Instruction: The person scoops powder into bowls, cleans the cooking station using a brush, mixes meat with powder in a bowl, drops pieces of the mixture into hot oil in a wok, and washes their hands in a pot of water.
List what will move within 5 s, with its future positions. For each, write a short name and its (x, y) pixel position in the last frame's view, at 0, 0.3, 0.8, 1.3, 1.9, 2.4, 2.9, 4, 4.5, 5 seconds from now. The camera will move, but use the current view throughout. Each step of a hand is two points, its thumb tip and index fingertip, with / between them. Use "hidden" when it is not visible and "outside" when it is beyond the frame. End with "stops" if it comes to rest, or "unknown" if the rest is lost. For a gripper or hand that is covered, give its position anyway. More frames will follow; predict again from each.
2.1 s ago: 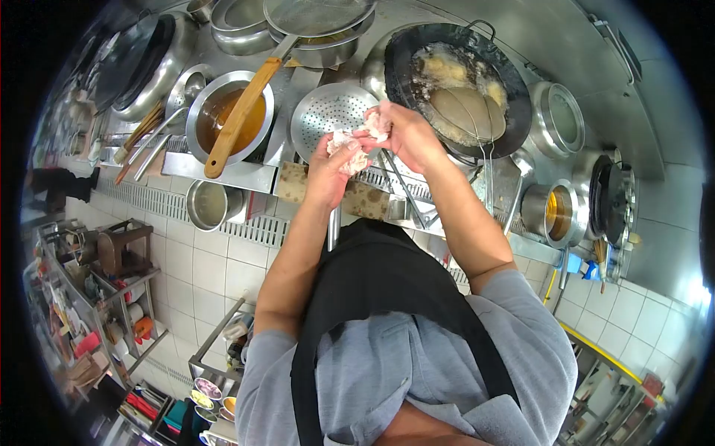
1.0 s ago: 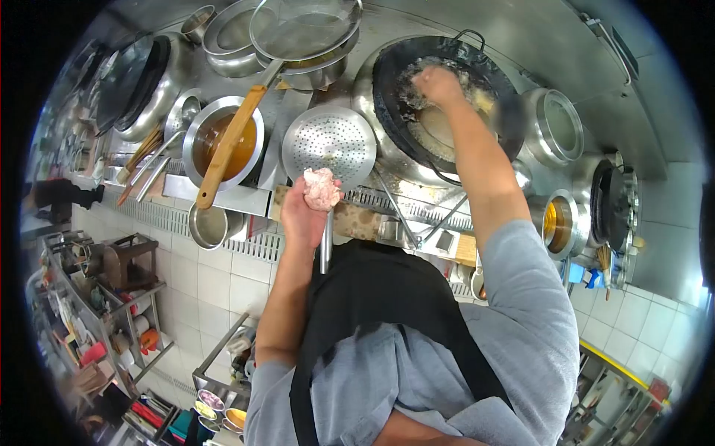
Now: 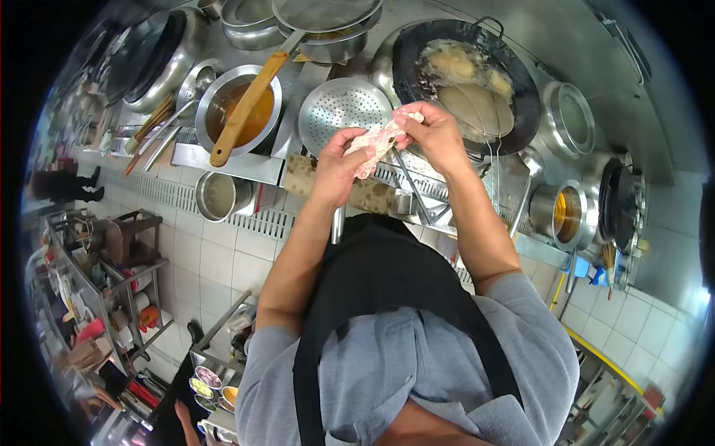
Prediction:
handful of powder-coated raw meat: (374, 144) (375, 144) (380, 142) (353, 145) (351, 148) (363, 152) (343, 161) (382, 147) (359, 160) (345, 161)
left hand: (371, 148)/(367, 133) (380, 152)/(373, 137) (382, 132)/(380, 124) (345, 132)/(352, 124) (341, 142)/(350, 121) (359, 142)/(360, 132) (328, 146)/(344, 137) (375, 150)/(374, 140) (358, 146)/(360, 139) (340, 159)/(341, 144)
right hand: (397, 121)/(393, 117) (384, 143)/(383, 134) (395, 130)/(388, 128) (462, 75)/(455, 87) (461, 62)/(463, 52) (424, 104)/(413, 105) (432, 82)/(425, 78) (401, 141)/(391, 128) (436, 106)/(421, 109) (436, 103)/(432, 107)

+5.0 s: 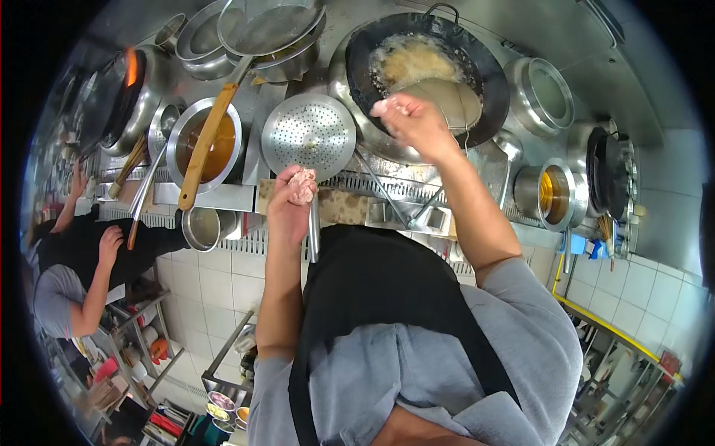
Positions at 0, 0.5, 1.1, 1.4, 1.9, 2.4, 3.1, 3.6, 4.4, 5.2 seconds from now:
handful of powder-coated raw meat: (302, 185) (298, 187) (326, 173) (321, 168) (309, 166) (327, 159) (319, 169) (291, 186) (277, 188) (308, 183)
left hand: (295, 184)/(296, 168) (293, 189)/(292, 175) (314, 173)/(318, 163) (310, 169)/(314, 158) (309, 161)/(308, 153) (334, 162)/(332, 149) (320, 168)/(321, 157) (285, 192)/(286, 176) (275, 191)/(272, 182) (302, 184)/(303, 175)
right hand: (381, 110)/(378, 115) (425, 36)/(424, 29) (342, 166)/(335, 161) (333, 165)/(330, 155) (356, 139)/(344, 132) (337, 158)/(328, 148) (350, 136)/(346, 133) (378, 75)/(383, 83) (330, 181)/(320, 173) (331, 164)/(330, 164)

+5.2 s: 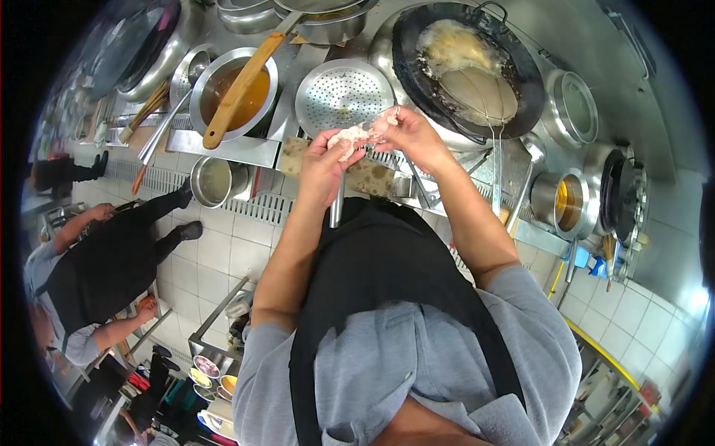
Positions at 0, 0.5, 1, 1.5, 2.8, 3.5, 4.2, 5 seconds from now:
handful of powder-coated raw meat: (351, 139) (346, 139) (362, 142) (383, 134) (389, 144) (392, 148) (365, 143) (435, 49)
piece of powder-coated meat: (383, 123) (458, 101) hidden hidden hidden hidden hidden hidden
left hand: (344, 139)/(346, 131) (337, 137)/(344, 128) (353, 138)/(354, 135) (382, 133)/(380, 123) (397, 139)/(401, 132) (400, 148)/(400, 138) (369, 141)/(372, 136) (445, 59)/(435, 40)
right hand: (379, 124)/(376, 125) (460, 95)/(446, 89) (489, 53)/(490, 47) (400, 143)/(388, 121) (461, 126)/(452, 125) (441, 127)/(435, 114) (521, 72)/(524, 76) (536, 247)/(535, 238)

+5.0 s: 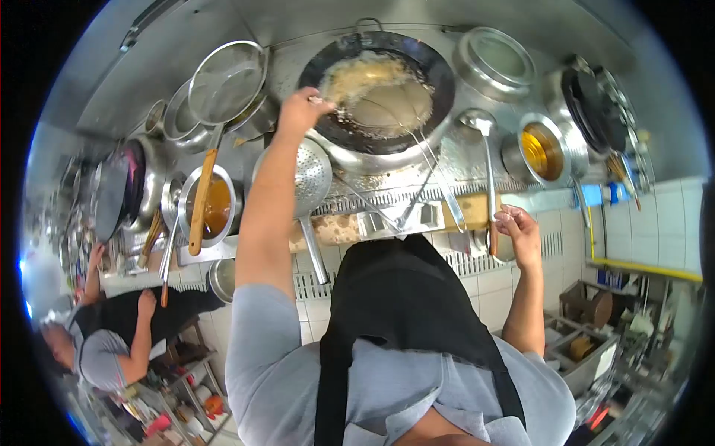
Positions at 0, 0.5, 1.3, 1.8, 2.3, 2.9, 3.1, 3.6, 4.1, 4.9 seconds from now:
left hand: (327, 103)/(314, 93) (389, 254)/(384, 245) (515, 262)/(512, 254) (534, 248)/(527, 244) (566, 204)/(560, 198) (518, 93)/(511, 97) (502, 87)/(497, 88) (500, 80)/(501, 80) (499, 83)/(497, 82) (493, 82)/(493, 82)
right hand: (506, 215)/(503, 206) (538, 257)/(532, 255) (589, 261)/(583, 260) (602, 189)/(597, 188) (604, 157)/(597, 155) (513, 60)/(506, 62) (507, 63)/(500, 65) (516, 94)/(506, 89) (509, 68)/(504, 70) (506, 85)/(498, 85)

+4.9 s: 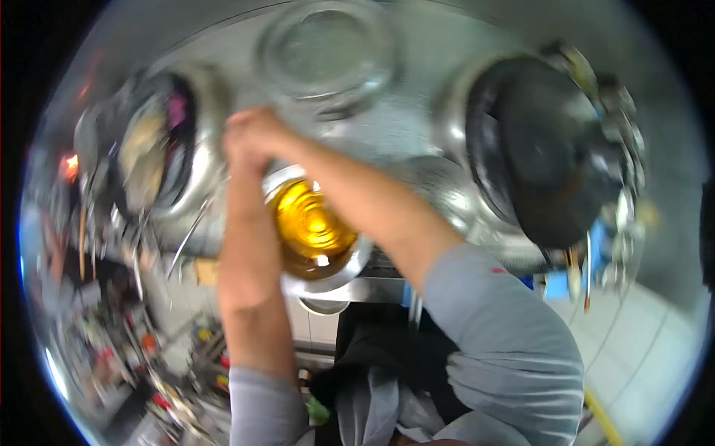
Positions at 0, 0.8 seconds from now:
left hand: (242, 114)/(258, 108) (266, 117)/(265, 122)
right hand: (238, 127)/(238, 124) (300, 108)/(307, 109)

